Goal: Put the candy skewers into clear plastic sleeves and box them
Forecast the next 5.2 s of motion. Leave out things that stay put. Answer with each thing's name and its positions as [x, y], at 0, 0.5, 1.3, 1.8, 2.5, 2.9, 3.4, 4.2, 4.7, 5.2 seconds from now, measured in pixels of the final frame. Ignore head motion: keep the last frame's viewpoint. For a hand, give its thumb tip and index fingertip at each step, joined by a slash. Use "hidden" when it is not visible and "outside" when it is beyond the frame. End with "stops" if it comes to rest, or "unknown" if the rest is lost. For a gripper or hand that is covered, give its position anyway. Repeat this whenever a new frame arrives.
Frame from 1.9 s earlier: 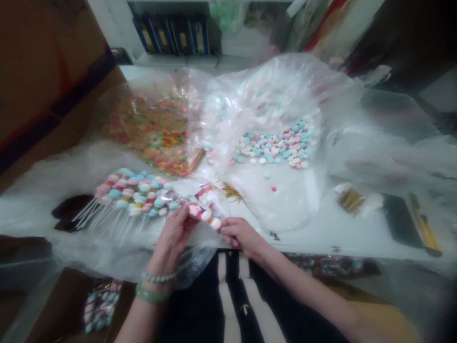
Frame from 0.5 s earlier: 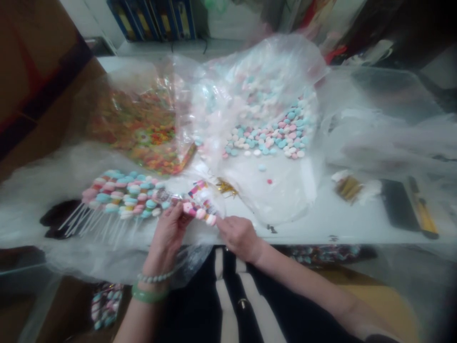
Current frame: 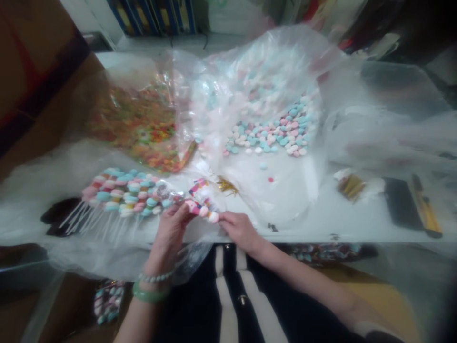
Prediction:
clear printed plastic sleeve: [181, 201] [182, 202] [183, 201] [184, 200] [187, 200] [186, 201] [189, 201] [189, 198] stops
left hand: [190, 203]/[189, 207] [190, 204]/[190, 204] [191, 201]/[192, 201] [189, 198]/[191, 197] [200, 204]/[198, 206] [194, 198]/[194, 197] [192, 195]/[197, 197] [197, 194]/[198, 195] [199, 195]/[200, 197] [196, 193]/[199, 194]

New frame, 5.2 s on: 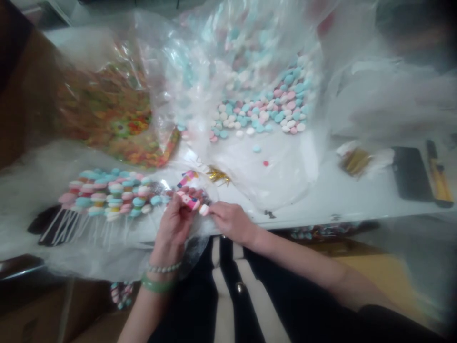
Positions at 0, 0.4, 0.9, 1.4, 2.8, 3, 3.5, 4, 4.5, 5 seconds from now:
pink and white candy skewer: [194, 204] [197, 205] [191, 204] [166, 204] [150, 204] [148, 211] [157, 203] [153, 207] [158, 207] [155, 216]
clear printed plastic sleeve: [176, 195] [179, 196] [172, 193] [139, 194] [142, 208] [140, 208] [142, 202] [139, 202] [144, 205] [152, 208]
left hand: [181, 190]/[186, 190] [186, 193]/[191, 195] [177, 187]/[187, 190] [146, 188]/[147, 188] [149, 215]/[153, 203] [131, 197]/[133, 191] [134, 193]/[143, 189] [125, 193]/[128, 190] [129, 197]/[139, 190] [143, 196]/[144, 200]
right hand: [212, 216]/[204, 218] [216, 216]/[213, 213] [209, 217]/[203, 216] [190, 222]/[189, 225] [171, 227]/[175, 223] [175, 228]/[175, 225] [187, 216]/[183, 220] [184, 219]/[178, 223] [187, 218]/[182, 223] [182, 225]/[181, 223]

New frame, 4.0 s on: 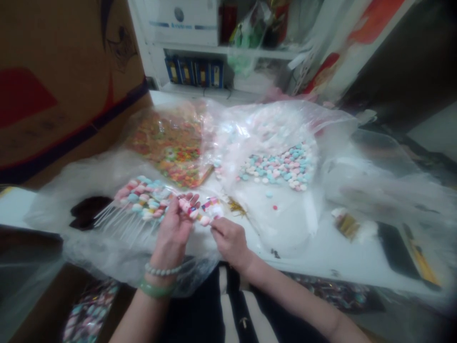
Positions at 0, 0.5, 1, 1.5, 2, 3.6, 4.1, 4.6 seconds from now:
pink and white candy skewer: [194, 212] [196, 214] [196, 219] [199, 215] [202, 211] [200, 217] [211, 212] [213, 211]
clear printed plastic sleeve: [186, 206] [186, 210] [190, 214] [194, 212] [201, 209] [200, 217] [211, 212] [213, 211]
left hand: [179, 196]/[183, 195] [178, 201]/[187, 197] [185, 203]/[188, 206] [187, 196]/[197, 205] [201, 200]/[206, 201] [216, 214]/[222, 213] [221, 229]/[218, 232] [210, 221]/[209, 230]
right hand: [214, 228]/[208, 231] [215, 230]/[209, 233] [214, 232]/[212, 231] [216, 230]/[213, 231] [217, 227]/[214, 226] [211, 223]/[210, 229] [217, 226]/[220, 220] [249, 214]/[245, 214]

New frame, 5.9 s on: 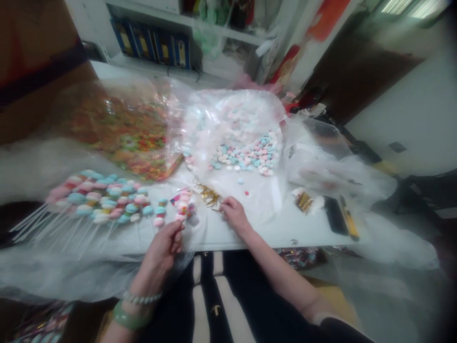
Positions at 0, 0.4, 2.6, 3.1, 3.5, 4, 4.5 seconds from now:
pink and white candy skewer: [183, 207] [196, 208] hidden [201, 194] [155, 267] [163, 256] hidden
clear printed plastic sleeve: [183, 207] [196, 208] hidden [201, 194] [154, 269] [161, 257] hidden
gold twist tie: [218, 206] [193, 222] hidden [194, 207] hidden hidden hidden
left hand: [183, 221]/[182, 229] [197, 222]/[193, 229] unknown
right hand: [223, 206]/[223, 209] [197, 224]/[192, 224] unknown

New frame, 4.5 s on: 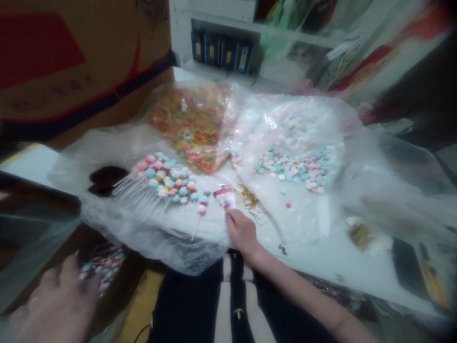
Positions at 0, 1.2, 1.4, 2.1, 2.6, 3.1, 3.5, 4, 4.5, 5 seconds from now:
blue, pink and white candy skewer: hidden hidden [193, 195] [204, 190] [200, 197] [200, 201] [204, 198] [223, 179] [231, 179] [228, 183]
clear printed plastic sleeve: [225, 199] [168, 213] [161, 215] [159, 220] [159, 211] [190, 209] [201, 207] [207, 204] [219, 207] [226, 201]
left hand: [117, 259]/[107, 249] [185, 217]/[182, 219] [176, 221]/[173, 221] [177, 227]/[174, 225] [186, 210]/[183, 210] [198, 202]/[196, 202] [195, 200]/[195, 200] [207, 205]/[204, 210] [210, 212]/[206, 208] [217, 198]/[209, 197]
right hand: [226, 217]/[224, 215] [196, 217]/[196, 219] [190, 214]/[189, 213] [206, 200]/[203, 201] [207, 215]/[210, 215] [211, 216]/[214, 219] [215, 213]/[216, 216] [225, 203]/[226, 205] [231, 201]/[233, 203] [230, 205]/[231, 207]

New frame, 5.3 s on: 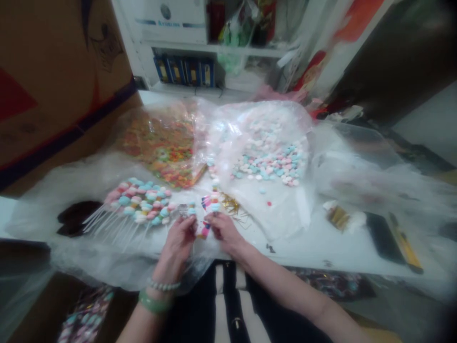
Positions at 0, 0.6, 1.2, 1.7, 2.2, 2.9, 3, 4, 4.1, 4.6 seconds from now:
blue, pink and white candy skewer: [214, 198] [211, 203] [217, 210] [209, 223] [203, 225] [189, 245] [180, 258] [180, 264] stops
clear printed plastic sleeve: [194, 221] [203, 224] [205, 232] [205, 247] [195, 254] [157, 266] [147, 269] [150, 259] stops
left hand: [199, 217]/[192, 216] [202, 217]/[200, 217] [201, 221]/[200, 223] [199, 239]/[205, 238] [195, 245]/[194, 250] [145, 265]/[145, 268] [136, 266]/[137, 270] [142, 254]/[139, 256] [141, 255]/[139, 256] [141, 257]/[141, 259]
right hand: [207, 218]/[211, 220] [208, 228]/[210, 226] [211, 230]/[213, 232] [212, 244]/[212, 253] [203, 249]/[206, 255] [202, 265]/[205, 276] [202, 272]/[196, 278] [209, 267]/[200, 260] [209, 265]/[202, 264] [206, 269]/[203, 276]

